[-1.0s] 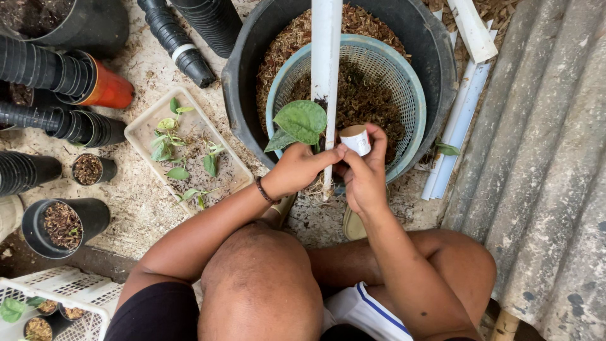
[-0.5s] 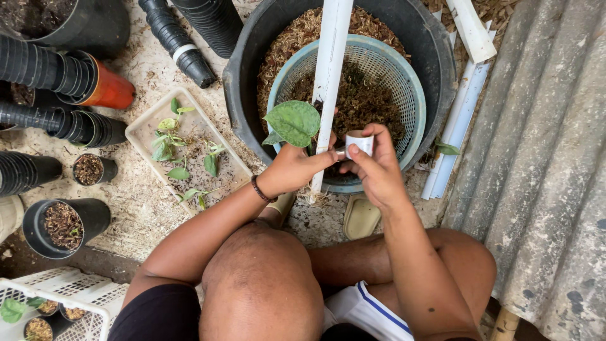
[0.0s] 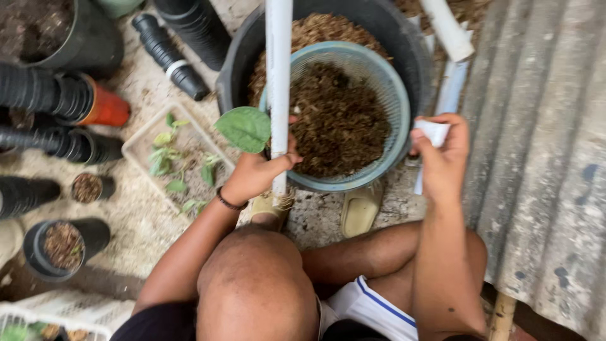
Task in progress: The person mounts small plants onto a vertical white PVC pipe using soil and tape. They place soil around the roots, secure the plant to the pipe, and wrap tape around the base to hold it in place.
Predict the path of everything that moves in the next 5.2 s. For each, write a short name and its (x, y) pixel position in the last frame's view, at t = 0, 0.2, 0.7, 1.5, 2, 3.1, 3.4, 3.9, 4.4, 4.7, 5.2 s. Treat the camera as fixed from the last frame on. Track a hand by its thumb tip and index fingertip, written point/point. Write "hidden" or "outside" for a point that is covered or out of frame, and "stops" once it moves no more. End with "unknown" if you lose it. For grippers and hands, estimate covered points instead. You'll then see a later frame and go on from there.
white PVC half-pipe with leafy plant: (279, 85) (284, 62) outside outside (310, 76) (383, 80) (377, 85) (369, 77) (365, 72) (364, 72) (384, 73)
white tape roll: (431, 132) (445, 152) outside hidden hidden hidden hidden hidden hidden hidden hidden
left hand: (292, 159)/(295, 120) (286, 153)/(288, 136) (284, 137)/(285, 127) (320, 183)/(339, 162) (323, 262)/(342, 223) (359, 212)/(367, 141) (362, 216)/(375, 161) (366, 225)/(373, 154) (371, 205)/(365, 113) (373, 191)/(335, 75) (381, 220)/(374, 121)
right hand: (418, 131)/(436, 119) (425, 152)/(449, 135) outside (509, 316)/(507, 300) (364, 218)/(354, 170) (394, 200)/(390, 158) (393, 205)/(387, 162) (389, 198)/(387, 158) (383, 196)/(382, 155) (384, 188)/(382, 151) (389, 181)/(385, 142)

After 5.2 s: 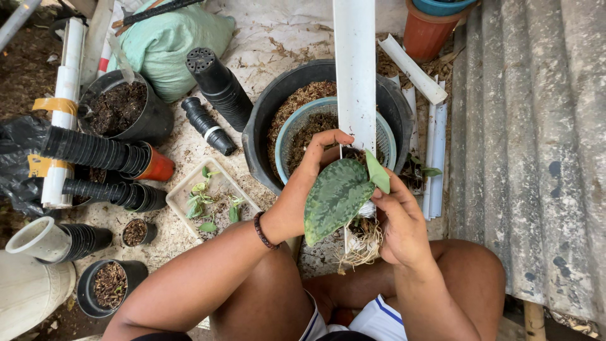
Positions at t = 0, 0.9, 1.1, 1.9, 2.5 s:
left hand: (362, 204)/(349, 137) (359, 196)/(364, 164) (353, 192)/(366, 170) (331, 201)/(349, 188) (316, 212)/(354, 186)

